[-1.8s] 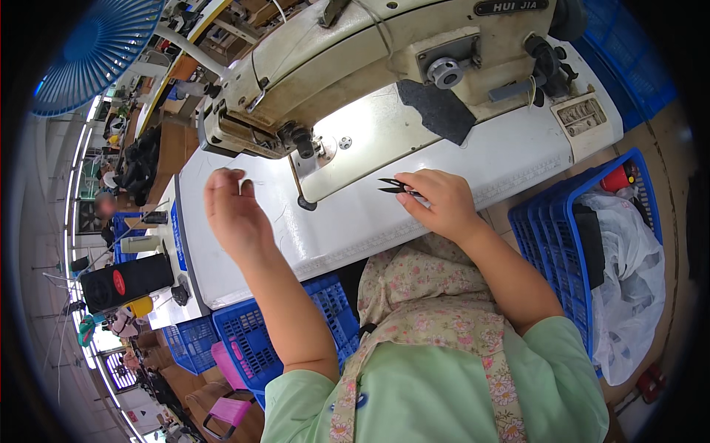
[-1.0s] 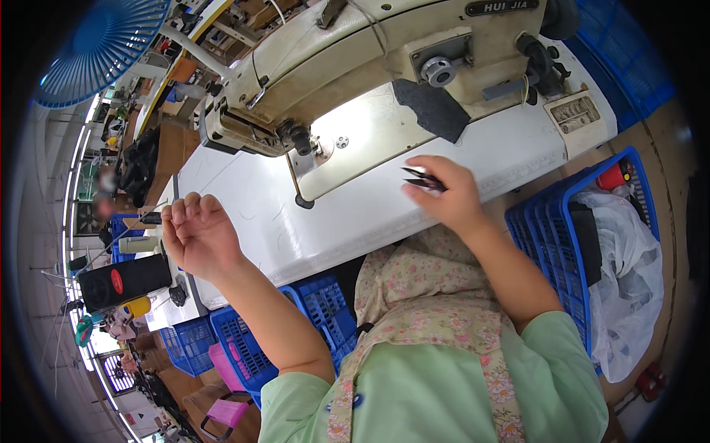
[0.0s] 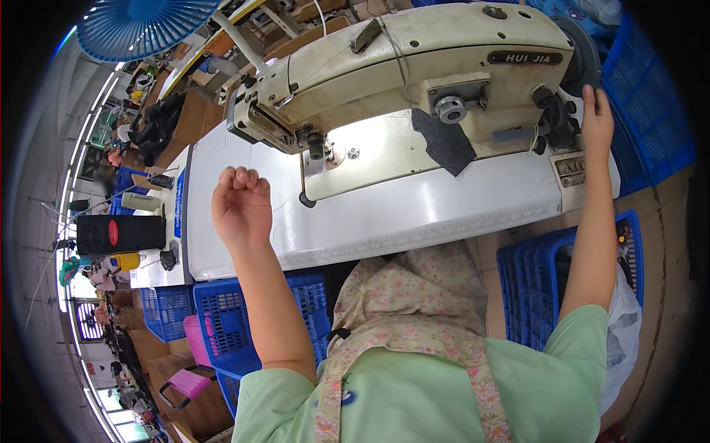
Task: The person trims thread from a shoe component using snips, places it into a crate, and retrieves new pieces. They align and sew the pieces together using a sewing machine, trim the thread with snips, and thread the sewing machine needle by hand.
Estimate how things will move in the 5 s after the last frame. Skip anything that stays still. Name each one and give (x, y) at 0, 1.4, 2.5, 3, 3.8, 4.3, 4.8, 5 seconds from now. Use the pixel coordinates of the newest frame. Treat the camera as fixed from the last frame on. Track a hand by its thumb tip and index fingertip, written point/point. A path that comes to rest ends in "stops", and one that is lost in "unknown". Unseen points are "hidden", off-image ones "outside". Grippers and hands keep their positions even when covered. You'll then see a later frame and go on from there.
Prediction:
blue and black thread snips: hidden (366, 193) (347, 174) (364, 152) (385, 238) (363, 252) (360, 249) (384, 247)
thin sewing thread: (251, 155) hidden hidden hidden (320, 216) (329, 219) stops
left hand: (224, 177)/(229, 176) (332, 248)/(331, 248) (330, 257)/(330, 256) (345, 243)/(343, 240) (308, 246)/(313, 251) (329, 257)/(331, 259) (340, 256)/(341, 257) (338, 255)/(340, 256)
right hand: (587, 79)/(588, 80) (337, 192)/(334, 180) (322, 143)/(331, 161) (337, 136)/(342, 151) (360, 256)/(366, 237) (372, 267)/(361, 244) (377, 263)/(371, 255) (393, 255)/(385, 238)

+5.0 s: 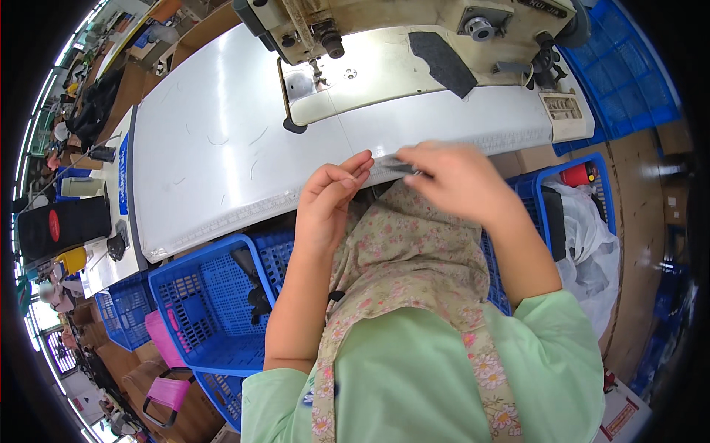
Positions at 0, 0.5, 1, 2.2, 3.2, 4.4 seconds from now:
blue and black thread snips: (403, 167) (425, 108) (442, 105) stops
thin sewing thread: (344, 133) (343, 121) (328, 150) (339, 62) (333, 59) (331, 79)
left hand: (350, 180)/(353, 181) (332, 171)/(337, 175) (318, 170)/(321, 171) (291, 89)/(293, 90) (324, 67)/(323, 64) (313, 87)/(312, 88)
right hand: (419, 172)/(408, 154) (427, 112)/(414, 90) (346, 149)/(347, 143) (345, 62)/(349, 59) (338, 62)/(345, 59) (339, 83)/(344, 81)

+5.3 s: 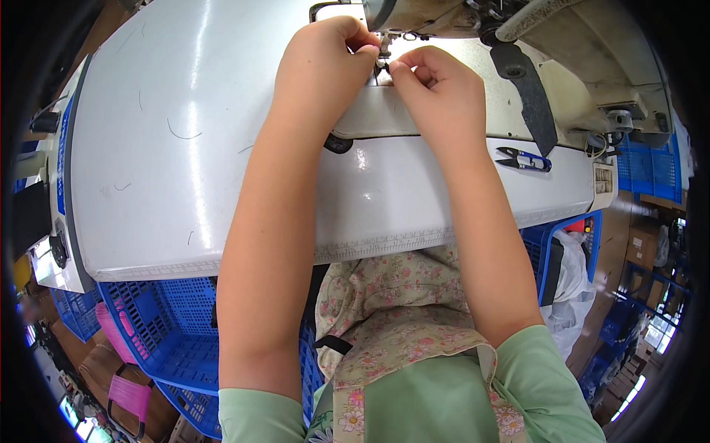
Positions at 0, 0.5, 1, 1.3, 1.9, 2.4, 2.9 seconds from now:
blue and black thread snips: (524, 161) (524, 161) (524, 161) (524, 161) (524, 161) (524, 161) (508, 157)
thin sewing thread: (385, 62) (385, 61) (382, 57) (356, 42) (373, 76) (353, 73) hidden
left hand: (370, 51)/(365, 43) (373, 55)/(374, 44) (361, 47)/(362, 41) (299, 9)/(308, 12) (362, 82)/(351, 84) (330, 51)/(327, 53) (285, 36)/(255, 15)
right hand: (395, 69)/(399, 71) (396, 67)/(400, 69) (405, 65)/(412, 61) (414, 69)/(415, 73) (392, 92)/(383, 83) (402, 110)/(390, 94) (521, 166)/(520, 144)

